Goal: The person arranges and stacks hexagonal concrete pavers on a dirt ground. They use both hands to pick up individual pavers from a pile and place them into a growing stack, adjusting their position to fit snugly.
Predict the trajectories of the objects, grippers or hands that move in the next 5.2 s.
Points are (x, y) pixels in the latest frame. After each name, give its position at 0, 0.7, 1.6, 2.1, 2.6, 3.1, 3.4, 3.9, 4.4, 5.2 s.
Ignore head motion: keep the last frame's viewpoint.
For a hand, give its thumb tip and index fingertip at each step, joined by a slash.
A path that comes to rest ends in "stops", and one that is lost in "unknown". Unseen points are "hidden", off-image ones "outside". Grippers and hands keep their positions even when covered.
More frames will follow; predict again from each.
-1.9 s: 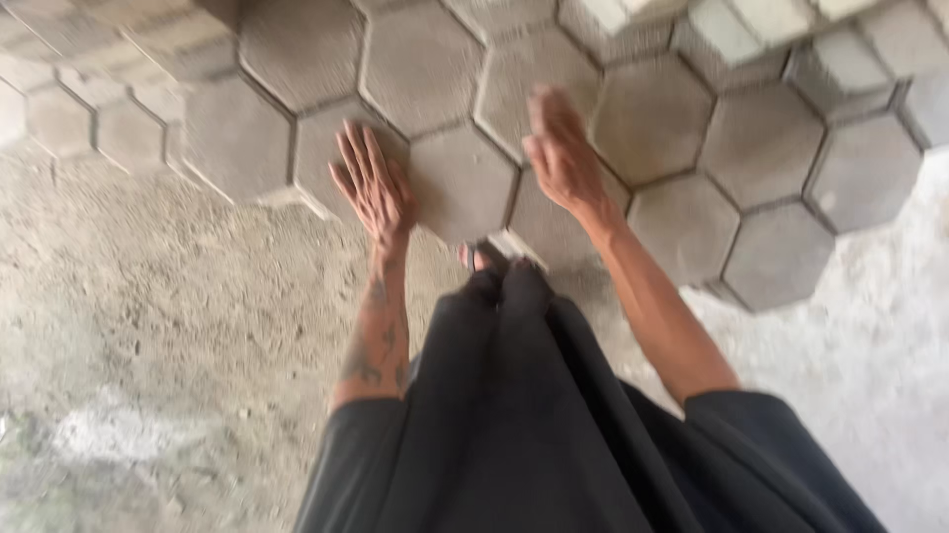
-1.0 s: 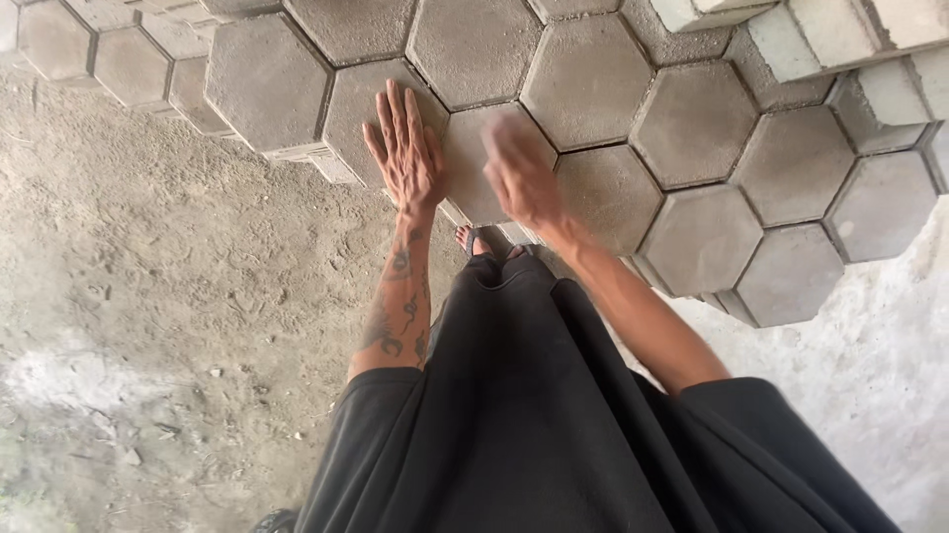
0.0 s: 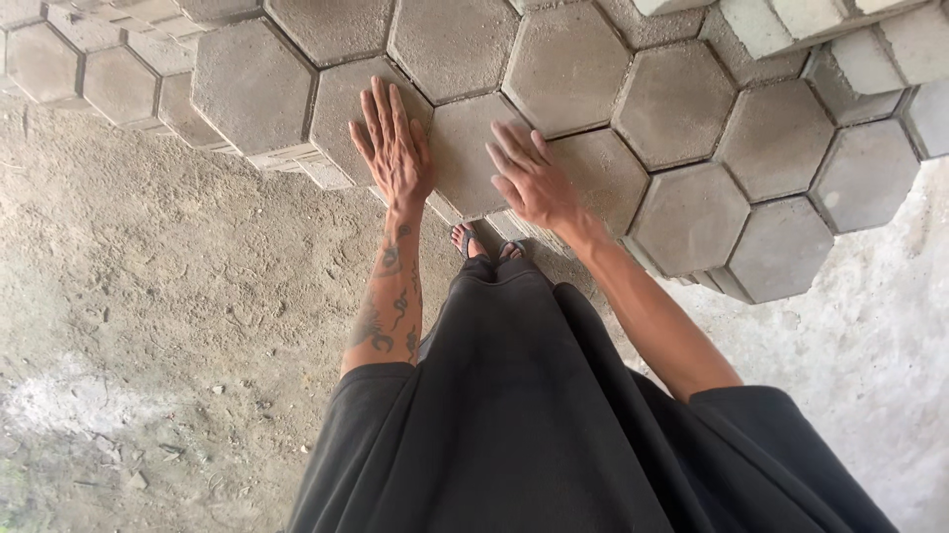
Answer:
left hand: (413, 122)/(390, 85) (420, 126)/(398, 83) (318, 63)/(303, 18) (326, 64)/(312, 25) (291, 64)/(295, 22) (240, 221)/(223, 199) (213, 227)/(215, 215) (90, 168)/(158, 149) (67, 192)/(141, 184) (233, 83)/(241, 46)
right hand: (496, 177)/(486, 139) (546, 72)/(586, 49) (423, 20)/outside (398, 127)/(401, 74) (365, 147)/(360, 101) (328, 121)/(322, 74) (280, 211)/(254, 165) (216, 179)/(202, 130) (159, 160)/(141, 117) (287, 155)/(275, 108)

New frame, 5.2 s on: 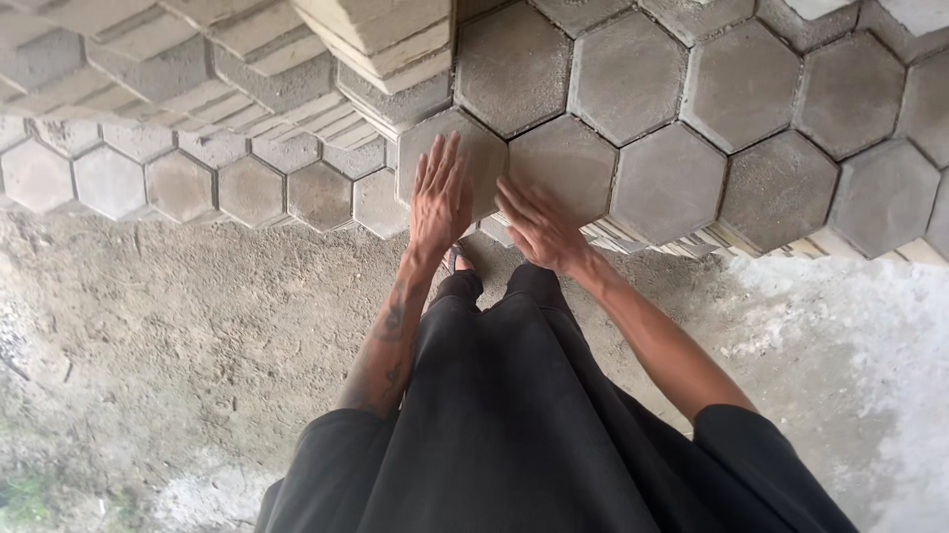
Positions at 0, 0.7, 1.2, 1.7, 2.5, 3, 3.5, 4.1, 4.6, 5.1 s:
left hand: (465, 180)/(470, 147) (460, 170)/(464, 143) (443, 166)/(428, 134) (436, 163)/(418, 128) (440, 165)/(426, 130) (470, 146)/(463, 104) (493, 115)/(498, 77) (529, 77)/(528, 39) (520, 75)/(513, 38) (524, 73)/(516, 37)
right hand: (506, 232)/(494, 193) (510, 116)/(544, 75) (500, 127)/(514, 77) (459, 85)/(476, 35) (484, 127)/(493, 79) (504, 141)/(503, 101) (541, 60)/(576, 14) (558, 74)/(590, 32) (597, 14)/outside (623, 24)/(623, 12)

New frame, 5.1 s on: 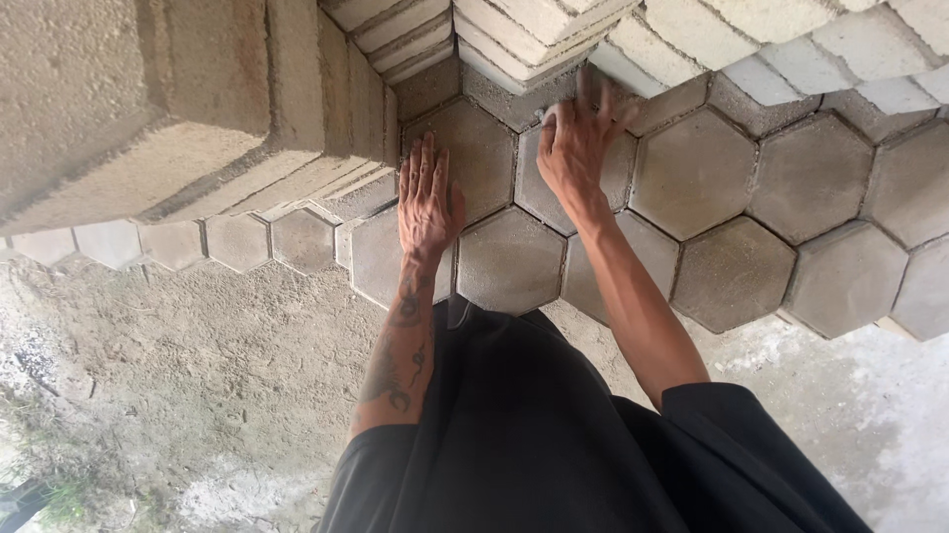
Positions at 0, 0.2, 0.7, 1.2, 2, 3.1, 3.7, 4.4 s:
small gray concrete fragment: (540, 114) (540, 114) (540, 114) (540, 114) (541, 114) (507, 267) hidden hidden
left hand: (455, 182)/(444, 148) (455, 183)/(445, 149) (455, 184)/(446, 149) (454, 181)/(445, 148) (455, 181)/(446, 148) (449, 212)/(441, 180) (321, 355)/(303, 334) (384, 271)/(357, 251)
right hand: (560, 118)/(556, 111) (560, 114)/(557, 113) (556, 107)/(559, 103) (554, 110)/(568, 99) (542, 123)/(552, 110) (499, 267)/(499, 260) (391, 341)/(385, 333) (408, 240)/(397, 194)

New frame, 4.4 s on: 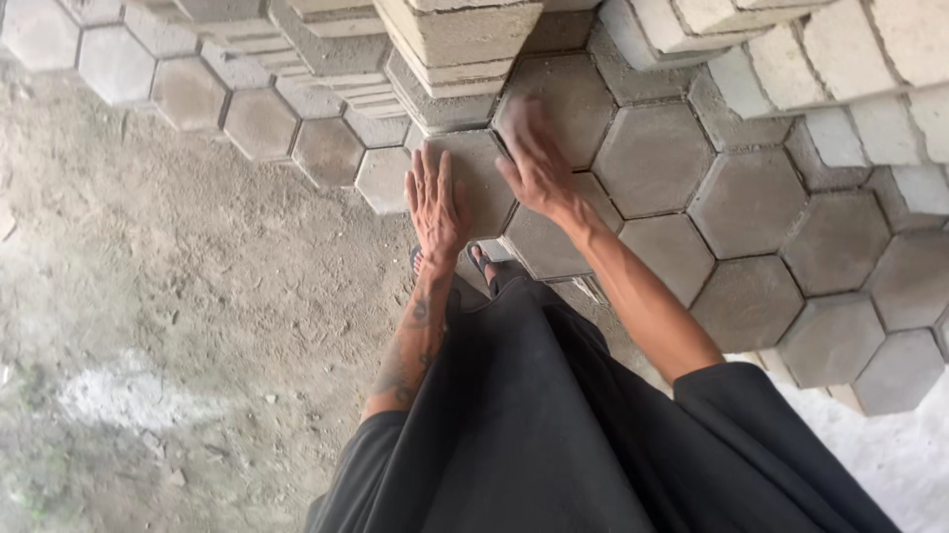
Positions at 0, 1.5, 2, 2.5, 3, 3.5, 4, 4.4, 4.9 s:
left hand: (459, 182)/(444, 152) (452, 196)/(452, 167) (454, 244)/(435, 209) (538, 300)/(521, 276) (457, 315)/(432, 293) (420, 273)/(398, 248) (595, 268)/(595, 232) (660, 322)/(671, 295) (705, 335)/(714, 301)
right hand: (497, 160)/(505, 111) (478, 255)/(487, 216) (530, 257)/(550, 219) (590, 277)/(628, 241) (504, 230)/(528, 187) (544, 231)/(584, 203) (624, 311)/(649, 267) (707, 311)/(747, 288) (706, 336)/(747, 320)

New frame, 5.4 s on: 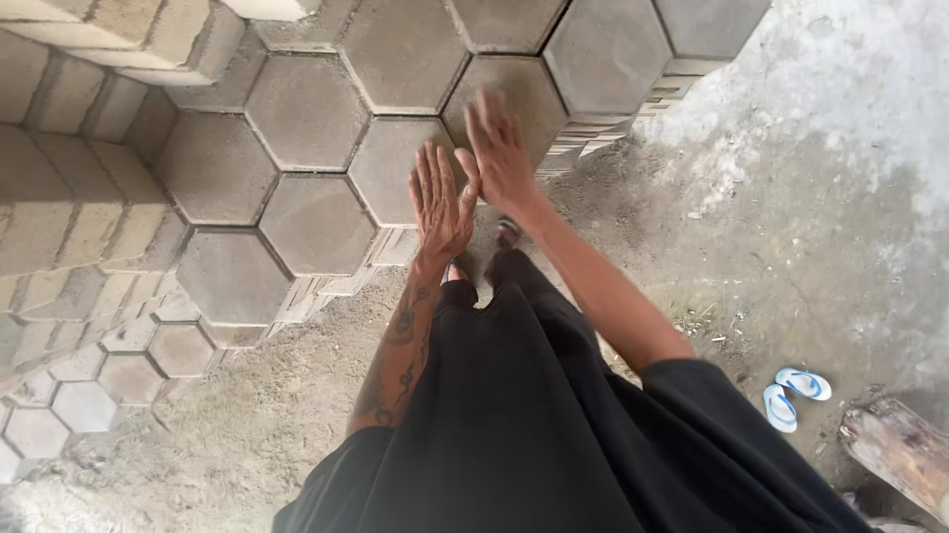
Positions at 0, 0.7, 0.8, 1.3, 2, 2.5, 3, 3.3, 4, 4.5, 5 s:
left hand: (469, 188)/(441, 151) (577, 71)/(554, 39) (580, 69)/(558, 38) (663, 22)/outside outside outside outside outside outside (676, 21)/outside (688, 37)/outside
right hand: (455, 149)/(468, 102) (617, 39)/outside (621, 49)/(641, 4) outside outside outside outside outside outside outside outside

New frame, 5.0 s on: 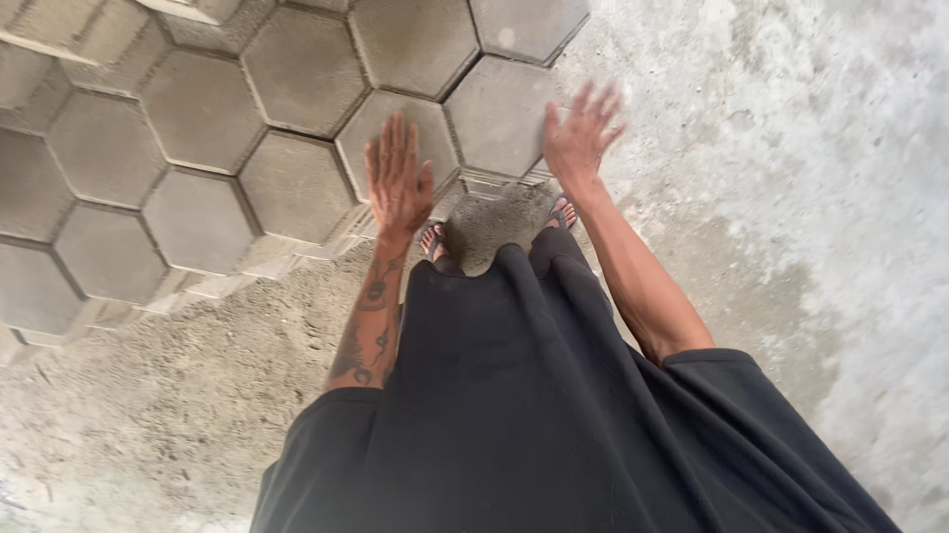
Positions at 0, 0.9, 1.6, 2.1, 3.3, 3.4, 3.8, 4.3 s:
left hand: (430, 162)/(412, 124) (526, 122)/(489, 102) outside outside outside stops
right hand: (550, 100)/(596, 76) (560, 58)/(540, 9) outside outside outside outside outside outside

